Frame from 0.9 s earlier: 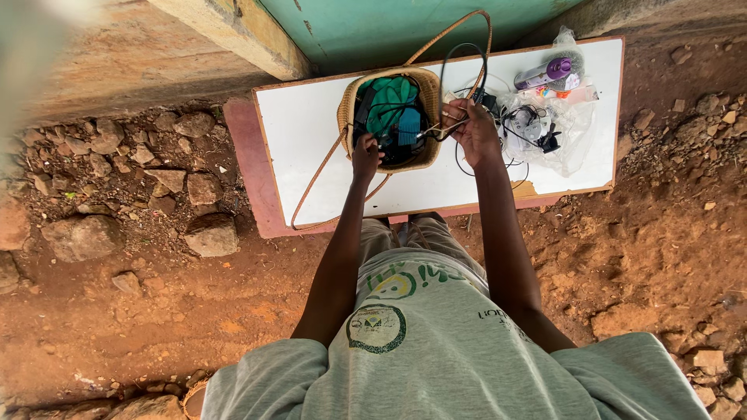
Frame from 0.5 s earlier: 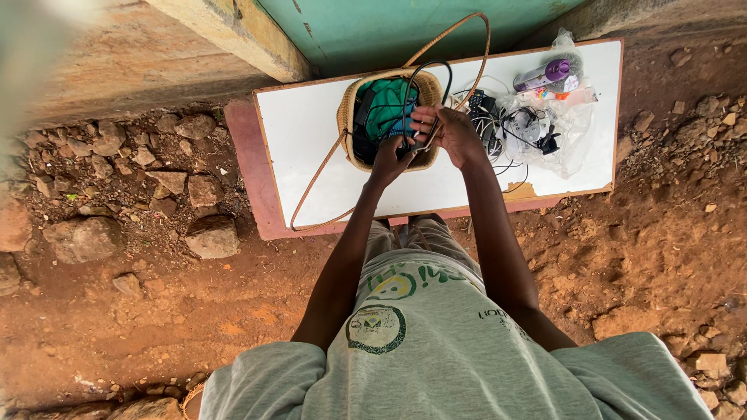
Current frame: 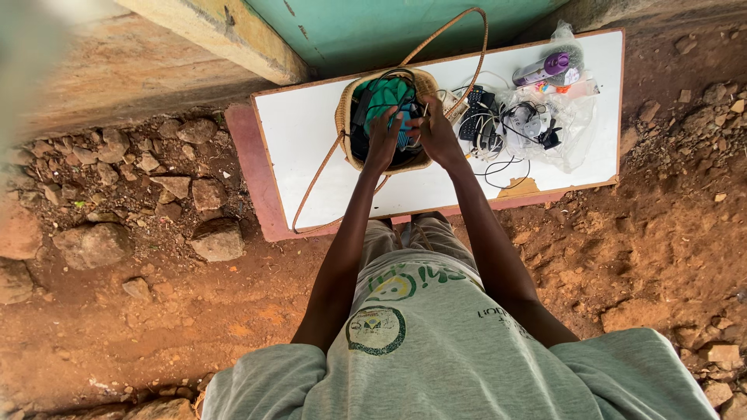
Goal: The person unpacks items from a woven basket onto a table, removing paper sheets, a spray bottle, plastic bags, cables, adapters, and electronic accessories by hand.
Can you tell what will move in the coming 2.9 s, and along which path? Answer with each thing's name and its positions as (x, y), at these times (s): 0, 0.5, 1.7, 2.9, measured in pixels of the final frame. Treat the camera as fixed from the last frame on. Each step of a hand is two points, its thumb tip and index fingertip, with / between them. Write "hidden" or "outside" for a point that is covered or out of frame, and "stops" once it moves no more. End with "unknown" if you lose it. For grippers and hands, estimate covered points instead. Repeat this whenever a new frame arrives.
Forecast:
black cable: (389, 77) (396, 91) stops
thin off-white cable: (452, 100) (476, 90) (484, 132) (484, 132)
left hand: (403, 116)/(393, 104) (439, 103)/(440, 91) (402, 110)/(405, 109) (396, 111)/(384, 127)
right hand: (423, 116)/(422, 95) (491, 109)/(483, 116) (382, 136)/(383, 120) (410, 129)/(406, 132)

